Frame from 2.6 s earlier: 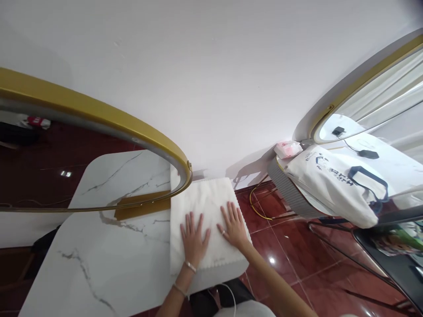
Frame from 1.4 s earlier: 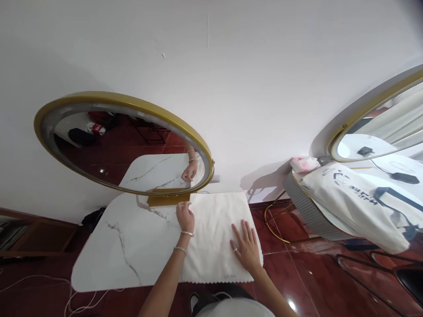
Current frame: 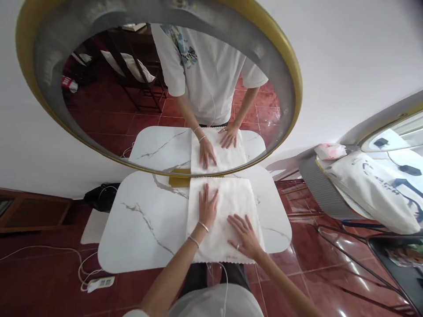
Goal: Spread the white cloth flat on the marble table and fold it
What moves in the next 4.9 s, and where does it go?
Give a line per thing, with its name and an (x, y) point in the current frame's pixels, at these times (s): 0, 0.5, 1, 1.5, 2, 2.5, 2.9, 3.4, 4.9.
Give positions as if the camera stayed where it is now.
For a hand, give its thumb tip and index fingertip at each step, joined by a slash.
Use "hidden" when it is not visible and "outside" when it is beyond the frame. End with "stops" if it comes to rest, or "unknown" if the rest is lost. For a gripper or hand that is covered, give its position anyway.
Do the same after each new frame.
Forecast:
white cloth with scalloped edges: (223, 218) (189, 223) (189, 221) (187, 225) (154, 231) (151, 208) (151, 204) (153, 214) (159, 219)
left hand: (217, 202)/(218, 192) (186, 227)/(181, 212) (194, 235)/(196, 220) (195, 241)/(195, 222) (154, 228)/(157, 216) (145, 187)/(146, 178) (146, 188)/(146, 177) (150, 194)/(151, 185) (147, 244)/(147, 223)
right hand: (228, 237)/(228, 217) (189, 201)/(192, 186) (192, 200)/(194, 187) (191, 202)/(192, 189) (161, 207)/(164, 193) (153, 185)/(162, 174) (153, 182)/(161, 172) (158, 189)/(161, 178) (156, 246)/(155, 228)

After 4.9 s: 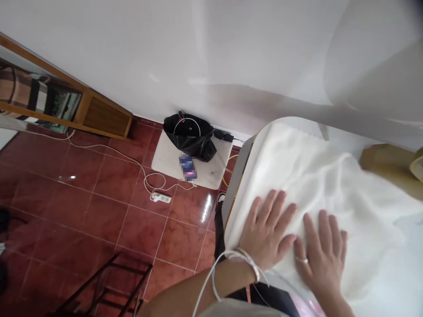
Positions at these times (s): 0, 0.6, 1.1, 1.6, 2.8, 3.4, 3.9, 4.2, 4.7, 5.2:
white cloth with scalloped edges: (321, 207) (323, 200) (306, 214) (352, 237) hidden hidden hidden hidden hidden hidden
left hand: (295, 237)/(296, 205) (296, 225)/(299, 193) (285, 238)/(287, 212) (326, 245)/(333, 228) unknown
right hand: (297, 238)/(309, 217) (297, 225)/(312, 204) (289, 237)/(299, 219) (336, 246)/(339, 227) unknown

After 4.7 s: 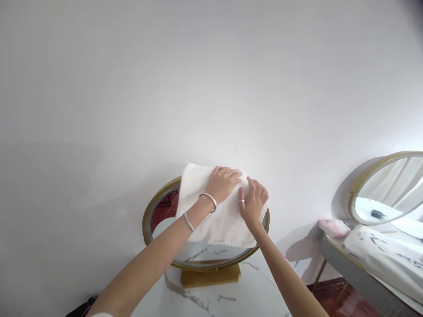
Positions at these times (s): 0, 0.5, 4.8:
white cloth with scalloped edges: (220, 208) (207, 213) (251, 234)
left hand: (239, 180)/(240, 175) (206, 175)/(210, 170) (245, 250)/(246, 261)
right hand: (241, 189)/(246, 177) (219, 186)/(213, 175) unknown

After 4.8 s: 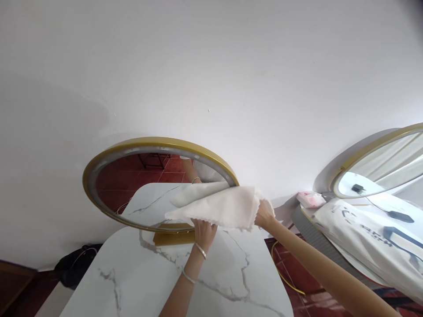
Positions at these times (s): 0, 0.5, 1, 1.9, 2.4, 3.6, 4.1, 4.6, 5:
white cloth with scalloped edges: (223, 206) (185, 170) (201, 249) (228, 300) (234, 299) (242, 300) (243, 296) (254, 302) (253, 293)
left hand: (213, 221)/(213, 230) (169, 186)/(167, 183) (201, 259)/(200, 249) (250, 306)/(247, 295) (254, 315)/(252, 302) outside (264, 315)/outside outside (210, 311)/(201, 309)

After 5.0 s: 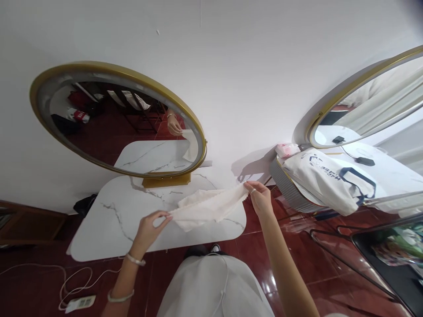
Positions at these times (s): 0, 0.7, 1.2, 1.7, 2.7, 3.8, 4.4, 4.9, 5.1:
white cloth with scalloped edges: (207, 207) (216, 234) (212, 213) (212, 215) (209, 207) (211, 209) (208, 198) (213, 189) (213, 191)
left hand: (173, 217)/(170, 218) (138, 260)/(138, 258) (184, 188)/(188, 188) (198, 196)/(196, 187) (201, 191)/(203, 182) (197, 212)/(195, 199) (199, 206)/(196, 193) (205, 196)/(210, 188) (208, 202)/(208, 190)
right hand: (245, 183)/(248, 184) (310, 235)/(321, 228) (230, 177)/(234, 178) (216, 191)/(218, 181) (207, 185)/(210, 175) (216, 194)/(219, 183) (220, 191)/(220, 183) (219, 188)/(223, 178) (224, 190)/(223, 184)

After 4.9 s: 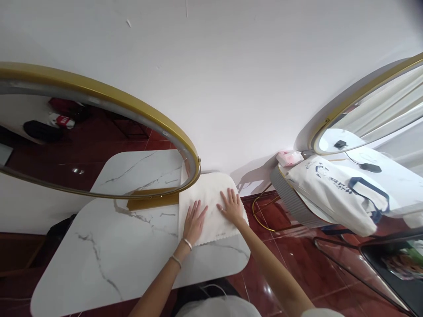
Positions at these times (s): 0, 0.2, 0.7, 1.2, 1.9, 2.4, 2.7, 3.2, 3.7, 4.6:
white cloth with scalloped edges: (210, 207) (211, 209) (211, 237) (210, 234) (160, 250) (134, 262) (139, 258) (155, 254) (112, 262) (158, 240)
left hand: (202, 216)/(207, 206) (205, 222)/(205, 208) (200, 247)/(199, 232) (186, 214)/(189, 204) (147, 230)/(144, 217) (124, 239)/(122, 226) (129, 237)/(127, 223) (150, 246)/(151, 231) (104, 262)/(104, 245) unknown
right hand: (218, 205)/(221, 192) (223, 207)/(221, 200) (218, 249)/(222, 230) (220, 235)/(224, 222) unknown

